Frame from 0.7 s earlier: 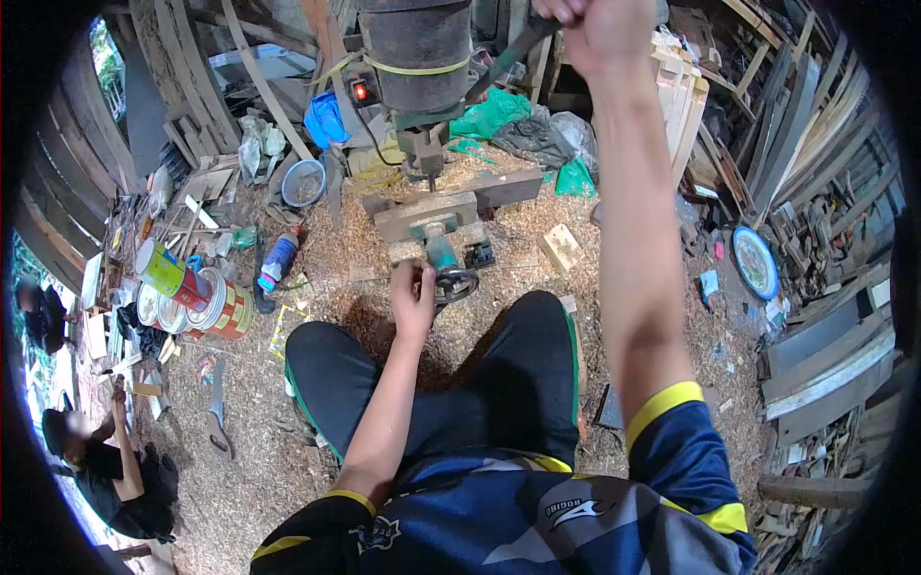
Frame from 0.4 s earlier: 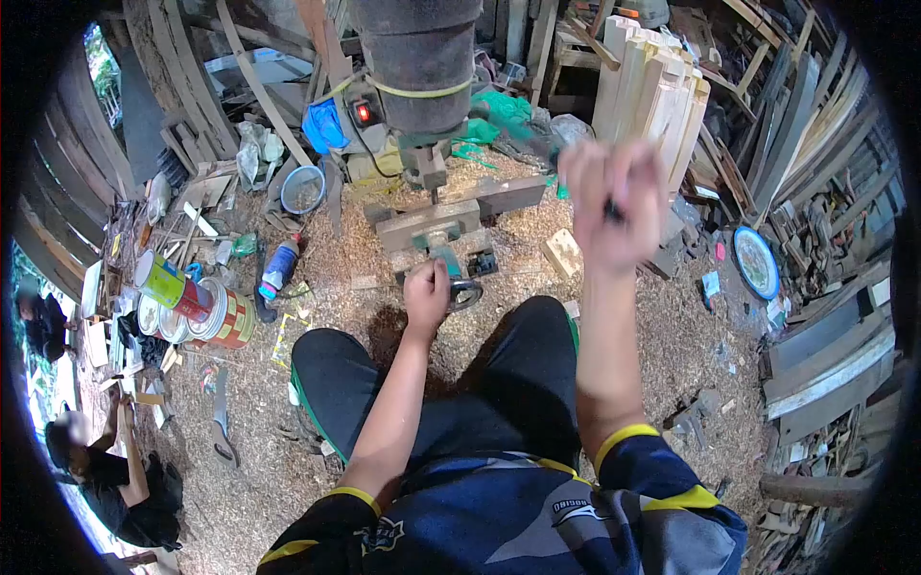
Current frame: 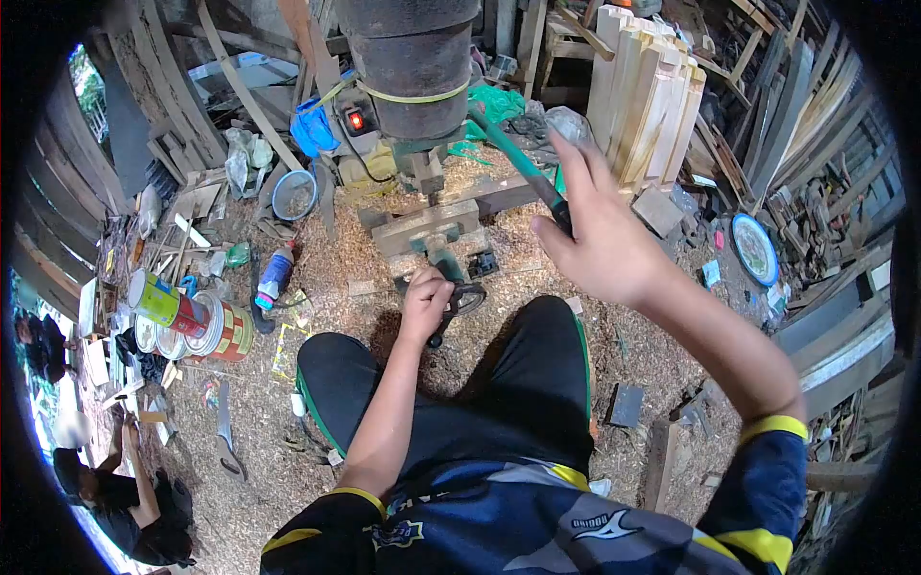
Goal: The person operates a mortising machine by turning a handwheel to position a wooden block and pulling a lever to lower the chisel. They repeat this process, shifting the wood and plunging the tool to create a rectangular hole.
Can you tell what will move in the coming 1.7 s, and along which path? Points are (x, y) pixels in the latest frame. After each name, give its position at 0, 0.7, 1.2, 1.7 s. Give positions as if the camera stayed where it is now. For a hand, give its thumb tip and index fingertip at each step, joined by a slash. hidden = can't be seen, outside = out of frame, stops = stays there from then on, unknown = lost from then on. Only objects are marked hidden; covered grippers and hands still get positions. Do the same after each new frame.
green machine lever with black grip: (524, 167) (502, 197) (487, 199) (484, 196)
right hand: (536, 220)/(548, 170) (532, 242)/(524, 260) (502, 255)/(511, 247) (494, 254)/(502, 252)

